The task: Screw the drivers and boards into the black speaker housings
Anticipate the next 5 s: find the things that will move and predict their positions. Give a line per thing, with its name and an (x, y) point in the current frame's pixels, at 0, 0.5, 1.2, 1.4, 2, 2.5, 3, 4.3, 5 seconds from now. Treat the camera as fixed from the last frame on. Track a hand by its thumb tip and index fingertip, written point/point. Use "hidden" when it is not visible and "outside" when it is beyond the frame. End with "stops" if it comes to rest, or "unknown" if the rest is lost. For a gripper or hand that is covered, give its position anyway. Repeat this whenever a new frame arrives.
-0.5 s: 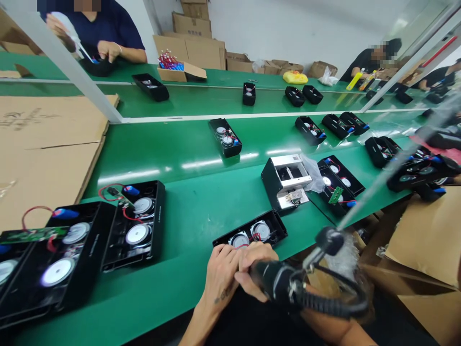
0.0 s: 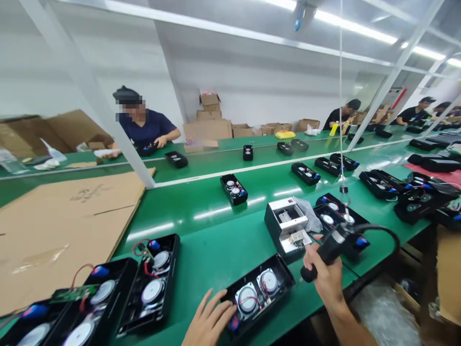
black electric screwdriver: (328, 250) (304, 233) stops
black speaker housing: (255, 296) (223, 249) (210, 202) stops
black speaker housing: (151, 284) (151, 284) (151, 284) (169, 277) (228, 299) (228, 296) (227, 302) (244, 297) (241, 278)
left hand: (218, 321)/(237, 311) (211, 267)/(220, 258) (146, 323)/(144, 304) (166, 315)/(175, 298) (218, 323)/(215, 307) (212, 304)/(215, 300) (211, 309)/(213, 325) (228, 329)/(236, 321) (233, 299)/(220, 299)
right hand: (304, 246)/(311, 239) (305, 269)/(317, 259) (302, 276)/(306, 269) (265, 302)/(268, 280) (287, 282)/(281, 267) (221, 299)/(210, 297) (242, 293)/(235, 300) (254, 318)/(245, 323) (238, 296)/(228, 287)

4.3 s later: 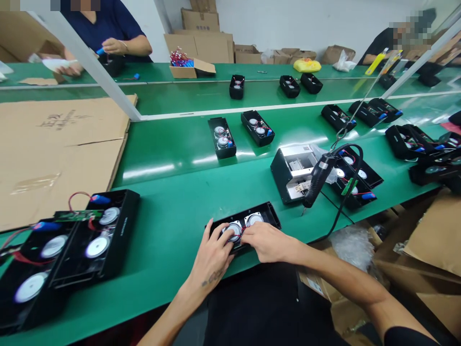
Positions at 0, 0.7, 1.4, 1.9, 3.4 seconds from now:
black electric screwdriver: (318, 181) (318, 181) (318, 181) (318, 181) (358, 173)
black speaker housing: (243, 229) (241, 217) (241, 217) (246, 217) (251, 223)
left hand: (230, 249)/(237, 245) (235, 231)/(223, 230) (235, 233)/(223, 233) (235, 240)/(229, 236) (243, 239)/(242, 243)
right hand: (253, 245)/(245, 247) (239, 229)/(230, 222) (242, 229)/(225, 221) (253, 225)/(242, 221) (325, 168)/(338, 160)

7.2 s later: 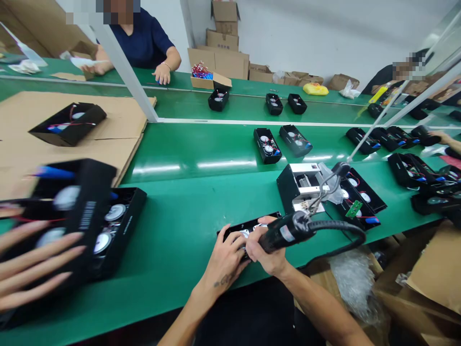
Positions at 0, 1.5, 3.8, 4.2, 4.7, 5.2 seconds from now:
black electric screwdriver: (284, 233) (302, 246) (332, 201) stops
black speaker housing: (249, 235) (252, 237) (256, 223) (249, 134) (256, 139) (256, 139)
black speaker housing: hidden (155, 227) (155, 227) (155, 227) (160, 230) (254, 245)
left hand: (250, 256)/(253, 249) (248, 257)/(248, 255) (223, 231)/(229, 235) (228, 173)/(234, 164) (140, 267)/(158, 255) (239, 263)/(257, 253)
right hand: (247, 243)/(255, 225) (256, 253)/(265, 232) (306, 228)/(323, 218) (300, 237)/(308, 228) (289, 243)/(296, 231) (272, 259)/(264, 226)

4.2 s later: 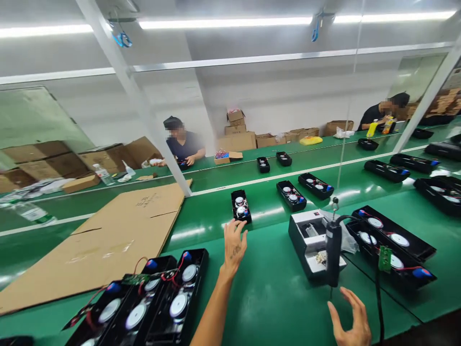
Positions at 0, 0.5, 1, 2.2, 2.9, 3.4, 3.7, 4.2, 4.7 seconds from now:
black speaker housing: (182, 293) (189, 291) (266, 307) (271, 299) (272, 298) (268, 286) (269, 284) stops
left hand: (242, 230)/(247, 221) (171, 338)/(185, 324) (260, 340)/(278, 325) (266, 335)/(266, 314) (269, 333)/(273, 313) (267, 305)/(255, 301) (266, 304)/(255, 300) (268, 311)/(260, 306) (267, 309)/(261, 305)
right hand: (331, 303)/(341, 289) (318, 313)/(322, 293) (303, 339)/(284, 287) (279, 324)/(273, 325) (278, 321)/(272, 326) (268, 306)/(259, 287) (264, 306)/(261, 288) (267, 306)/(257, 291) (267, 305)/(257, 289)

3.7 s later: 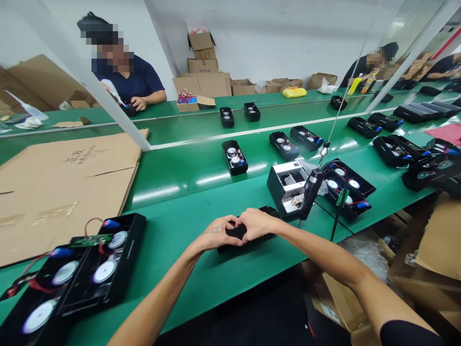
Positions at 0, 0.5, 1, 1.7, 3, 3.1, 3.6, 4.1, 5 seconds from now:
black electric screwdriver: (310, 194) (310, 194) (310, 194) (311, 192) (339, 185) (318, 190) (337, 177) (312, 182) (314, 211)
black speaker housing: (247, 229) (248, 230) (249, 229) (251, 242) stops
left hand: (243, 244)/(233, 243) (244, 248)/(237, 246) (244, 247)/(238, 245) (244, 258)/(244, 259) (247, 255)/(246, 257) stops
right hand: (241, 245)/(238, 232) (243, 245)/(234, 235) (243, 244)/(234, 234) (300, 198)/(306, 193) (312, 185)/(322, 183) (300, 191)/(309, 186) (314, 175)/(322, 171) (293, 190)/(299, 186) (283, 219)/(288, 212)

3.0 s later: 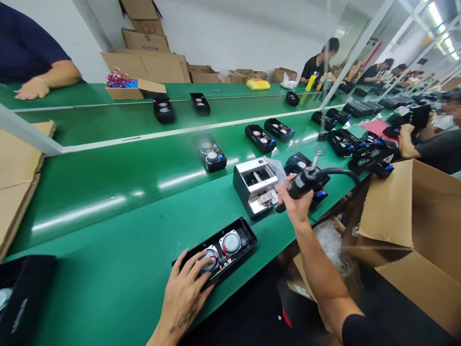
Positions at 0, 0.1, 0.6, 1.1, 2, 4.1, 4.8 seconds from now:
black electric screwdriver: (298, 187) (280, 192) (294, 178) (272, 184) (277, 221) (285, 191) (241, 251)
left hand: (212, 274)/(212, 277) (212, 273)/(212, 276) (213, 273)/(211, 277) (211, 273)/(212, 276) (214, 275)/(213, 279) (214, 275)/(214, 275) (96, 326)/(123, 319)
right hand: (274, 187)/(284, 183) (264, 193)/(273, 186) (275, 177)/(283, 171) (257, 194)/(263, 188) (245, 232)/(252, 221) (262, 199)/(269, 192) (205, 271)/(214, 252)

